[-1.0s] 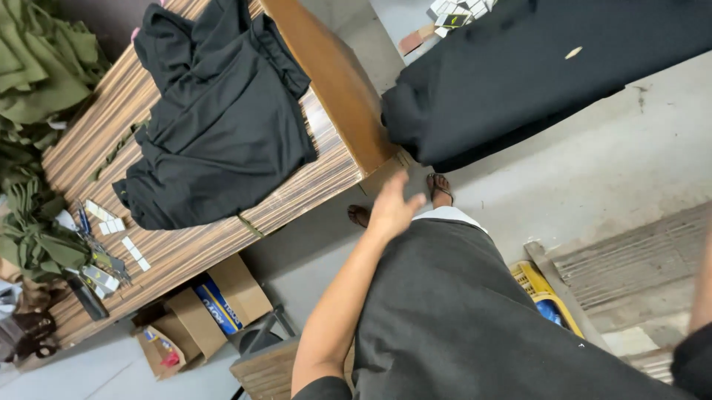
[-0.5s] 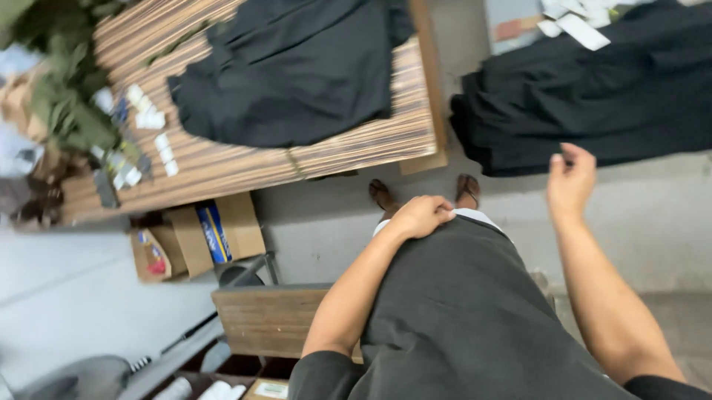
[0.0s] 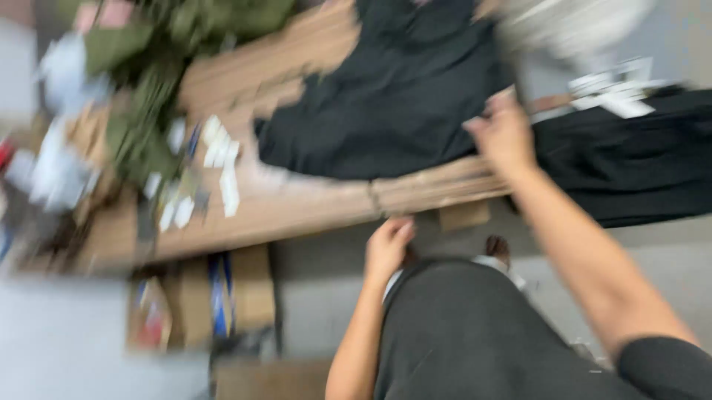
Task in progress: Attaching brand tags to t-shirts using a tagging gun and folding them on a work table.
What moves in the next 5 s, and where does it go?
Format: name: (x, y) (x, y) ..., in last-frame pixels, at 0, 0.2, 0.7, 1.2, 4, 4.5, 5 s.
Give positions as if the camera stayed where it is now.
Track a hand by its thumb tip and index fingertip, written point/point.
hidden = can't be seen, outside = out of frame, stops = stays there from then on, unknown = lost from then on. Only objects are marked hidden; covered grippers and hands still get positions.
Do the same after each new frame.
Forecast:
black t-shirt with small chest logo: (389, 111) (379, 108) (353, 118) (377, 162) hidden hidden (374, 177)
left hand: (410, 225)/(410, 222) (354, 240)/(358, 237) (342, 222)/(347, 222) (318, 203)/(319, 199) unknown
right hand: (469, 123)/(486, 105) (465, 107)/(469, 104) (435, 137)/(433, 140) (474, 195)/(486, 216) unknown

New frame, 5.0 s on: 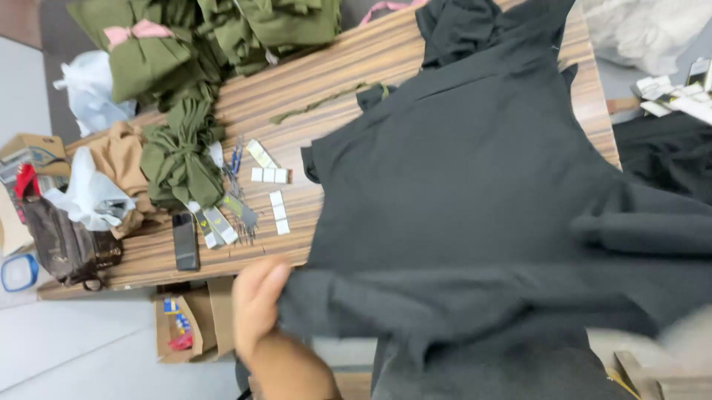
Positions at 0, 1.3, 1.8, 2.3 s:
black t-shirt with small chest logo: (467, 211) (460, 176) (459, 169) (454, 172)
left hand: (286, 272)/(271, 282) (335, 250)/(334, 252) (296, 206)/(287, 214) (383, 189)/(352, 175)
right hand: (635, 214)/(660, 206) (614, 161)/(621, 153) (598, 106)/(596, 114) (575, 92)/(592, 82)

